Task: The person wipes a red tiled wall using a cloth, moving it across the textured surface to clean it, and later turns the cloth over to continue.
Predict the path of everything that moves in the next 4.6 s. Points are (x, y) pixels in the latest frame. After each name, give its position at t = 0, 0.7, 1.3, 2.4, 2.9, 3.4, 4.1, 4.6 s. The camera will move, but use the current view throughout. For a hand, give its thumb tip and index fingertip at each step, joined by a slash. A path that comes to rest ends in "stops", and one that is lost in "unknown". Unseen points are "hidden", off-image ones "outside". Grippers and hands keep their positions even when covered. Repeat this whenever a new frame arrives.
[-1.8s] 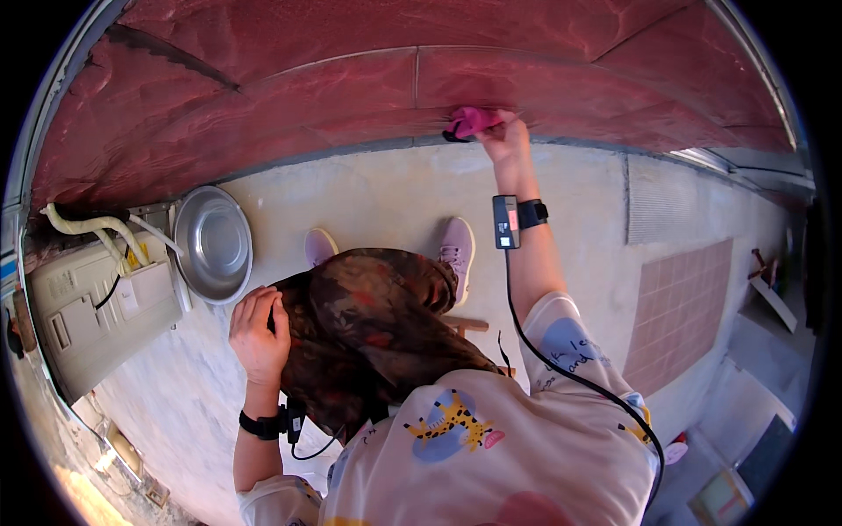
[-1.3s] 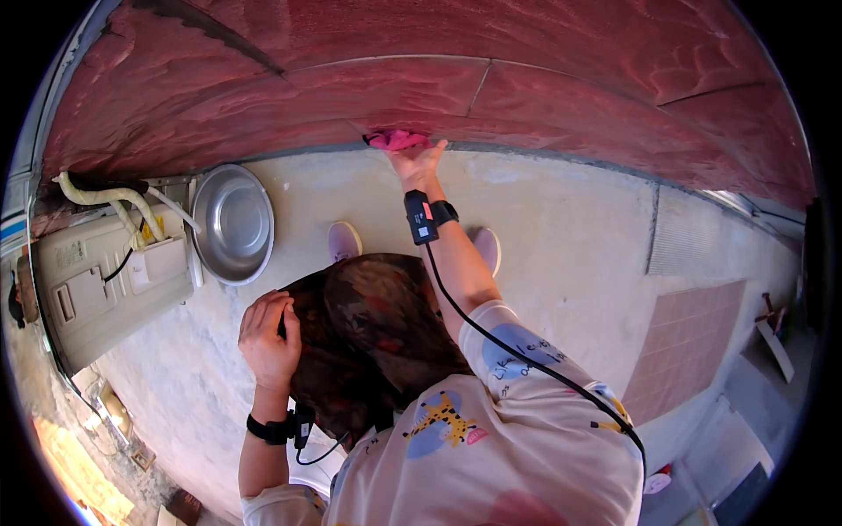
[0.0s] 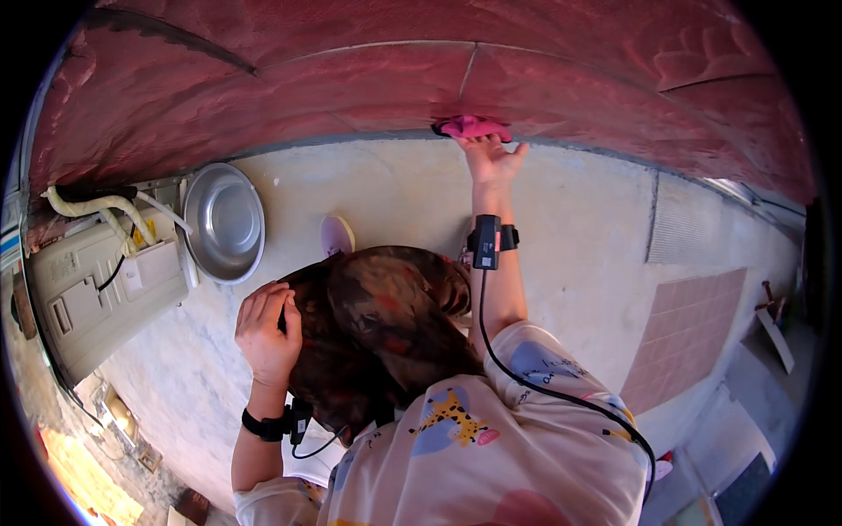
pink cloth with black trim: (474, 128) (540, 139) (528, 159) (635, 218) (612, 214) (664, 146) (625, 127) (611, 129)
left hand: (285, 300)/(287, 294) (323, 274)/(323, 269) (375, 238)/(367, 230) (621, 209)/(614, 202) (607, 226)/(604, 208) (694, 251)/(689, 242) (688, 285)/(686, 283) (688, 287)/(686, 285)
right hand: (533, 142)/(494, 113) (579, 148)/(551, 117) (568, 171)/(550, 154) (656, 240)/(642, 210) (637, 215)/(612, 192) (652, 140)/(649, 131) (628, 125)/(626, 118) (600, 117)/(600, 109)

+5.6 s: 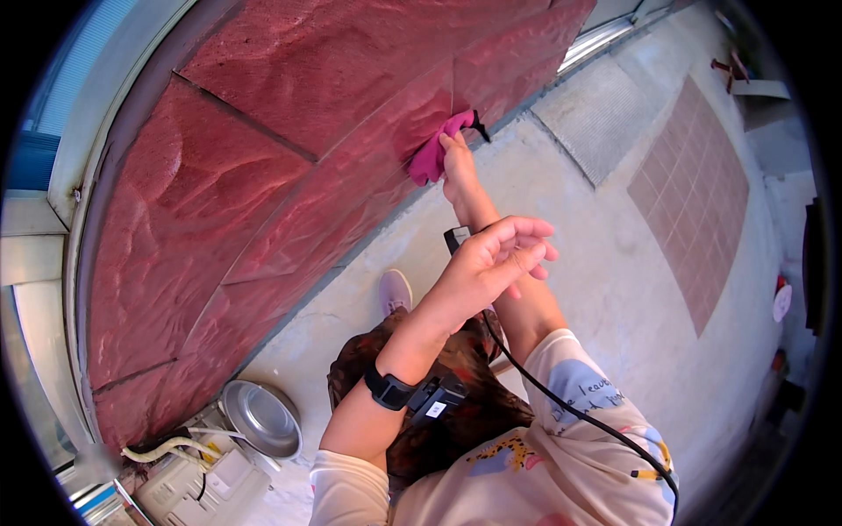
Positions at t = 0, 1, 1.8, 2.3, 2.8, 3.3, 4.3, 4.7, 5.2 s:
pink cloth with black trim: (437, 147) (327, 202) (462, 74) (362, 211) (259, 293) (232, 316) (347, 182) (502, 62) (588, 26)
right hand: (435, 140)/(432, 128) (325, 260)/(296, 255) (438, 94)/(461, 66) (394, 155)/(362, 168) (275, 270)/(268, 267) (244, 275)/(236, 277) (369, 143)/(354, 146) (494, 74)/(505, 53) (582, 14)/(589, 4)

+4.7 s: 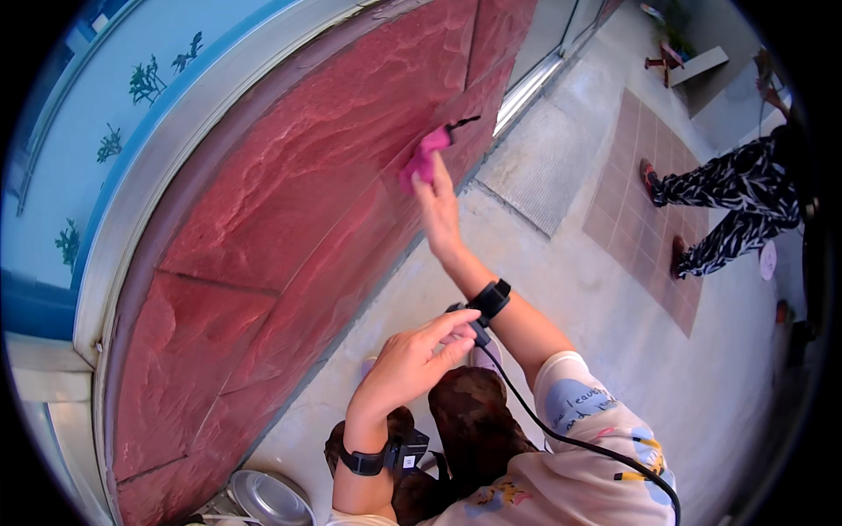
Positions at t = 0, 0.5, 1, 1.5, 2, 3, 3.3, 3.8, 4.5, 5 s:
pink cloth with black trim: (426, 155) (512, 81) (443, 183) (474, 153) (445, 218) (428, 247) (403, 283) (401, 289) (443, 248) (437, 228)
left hand: (468, 347)/(475, 318) (470, 303)/(463, 263) (471, 315)/(468, 282) (486, 338)/(487, 300) (548, 362)/(531, 341) (426, 326)/(414, 307) (398, 301)/(388, 291) (375, 300)/(379, 295) (425, 336)/(426, 310) (429, 327)/(430, 304)
right hand: (420, 170)/(428, 144) (503, 71)/(510, 57) (434, 185)/(444, 173) (478, 140)/(474, 137) (455, 201)/(442, 201) (453, 255)/(429, 233) (430, 284)/(395, 263) (418, 297)/(398, 266) (443, 245)/(440, 244) (441, 222)/(436, 222)

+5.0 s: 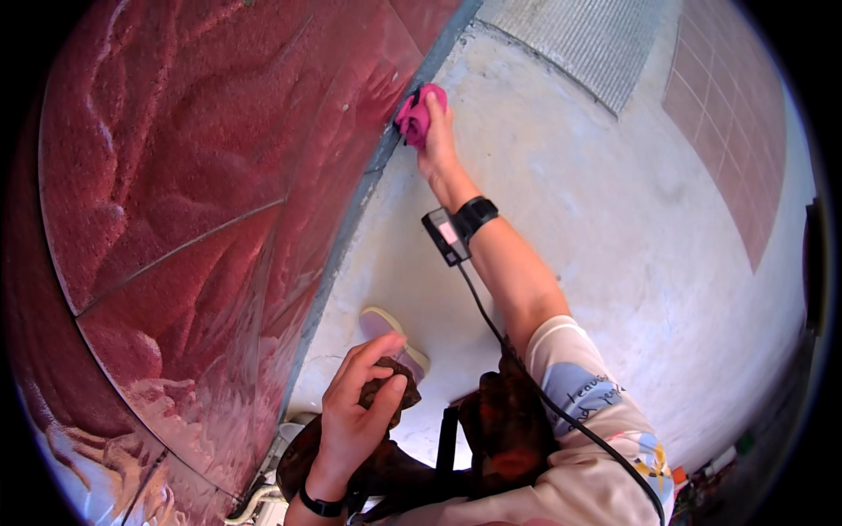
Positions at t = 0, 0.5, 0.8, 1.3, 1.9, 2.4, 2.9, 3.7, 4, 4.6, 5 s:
pink cloth with black trim: (418, 116) (435, 51) (473, 13) (398, 106) (413, 51) (375, 158) (338, 245) (334, 340) (318, 327) (402, 64) (311, 215)
left hand: (394, 382)/(393, 336) (412, 391)/(408, 345) (408, 408)/(406, 360) (423, 434)/(421, 386) (413, 438)/(419, 398) (411, 443)/(418, 403) (406, 460)/(419, 426) (321, 356)/(311, 329) (317, 356)/(291, 327) (398, 417)/(384, 370) (403, 438)/(397, 401)
right hand: (422, 106)/(416, 103) (457, 19)/(459, 15) outside (414, 76)/(420, 64) (408, 52)/(425, 42) (391, 128)/(397, 118) (340, 231)/(340, 229) (336, 321)/(325, 307) (364, 313)/(333, 269) (377, 91)/(402, 45) (310, 211)/(322, 170)

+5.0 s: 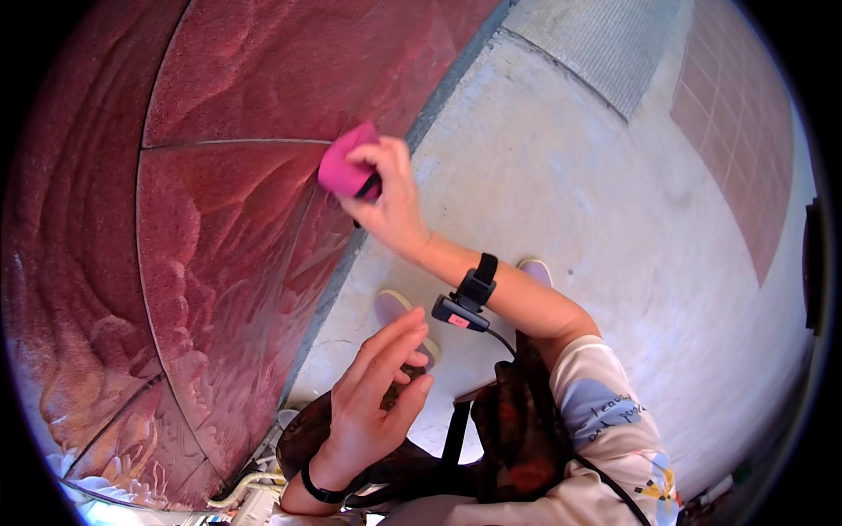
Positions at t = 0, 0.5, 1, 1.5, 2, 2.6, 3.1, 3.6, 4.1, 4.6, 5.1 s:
pink cloth with black trim: (350, 163) (394, 156) (415, 135) (350, 244) (333, 117) (298, 121) (412, 116) (338, 204) (387, 161) (382, 134) (373, 113)
left hand: (418, 382)/(418, 332) (428, 399)/(426, 353) (431, 413)/(434, 368) (439, 415)/(443, 374) (431, 501)/(430, 513) (310, 481)/(302, 493) (345, 475)/(340, 485) (362, 472)/(358, 482) (329, 478)/(320, 490) (328, 477)/(320, 486) (318, 494)/(308, 505)
right hand: (348, 161)/(366, 123) (384, 168)/(403, 160) (405, 140)/(406, 140) (358, 223)/(351, 230) (322, 141)/(326, 130) (307, 149)/(304, 88) (407, 108)/(406, 89) (348, 185)/(349, 177) (392, 155)/(391, 132) (384, 126)/(382, 86) (356, 129)/(377, 91)

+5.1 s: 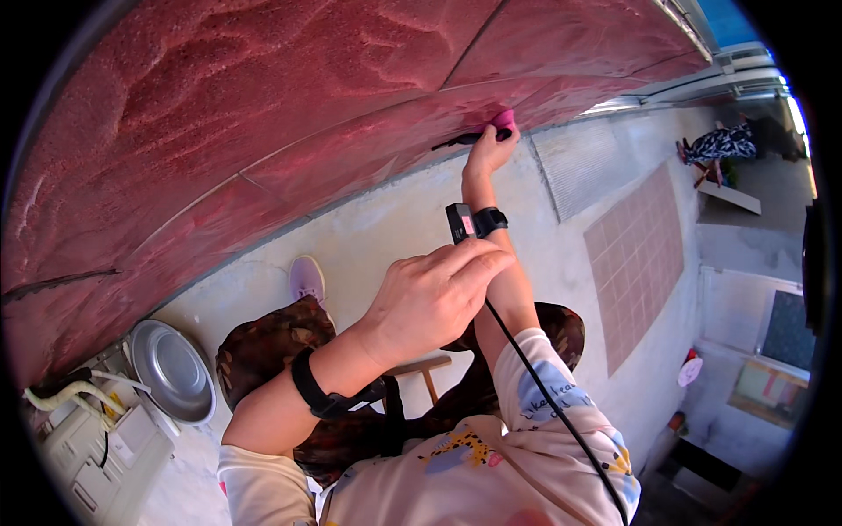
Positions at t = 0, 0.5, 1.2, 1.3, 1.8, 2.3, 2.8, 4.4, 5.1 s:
pink cloth with black trim: (496, 128) (355, 190) (353, 191) (405, 162) (305, 208) (333, 167) (240, 220) (468, 103) (273, 168)
left hand: (478, 271)/(505, 257) (472, 274)/(496, 261) (438, 279)/(459, 262) (442, 295)/(463, 277) (407, 303)/(431, 292) (418, 333)/(443, 320) (405, 333)/(443, 328) (403, 295)/(439, 279) (337, 279)/(347, 258)
right hand: (485, 126)/(504, 122) (381, 177)/(391, 167) (377, 172)/(377, 173) (434, 143)/(431, 145) (310, 193)/(312, 191) (327, 156)/(354, 145) (230, 235)/(246, 206) (476, 99)/(484, 96) (286, 210)/(251, 173)

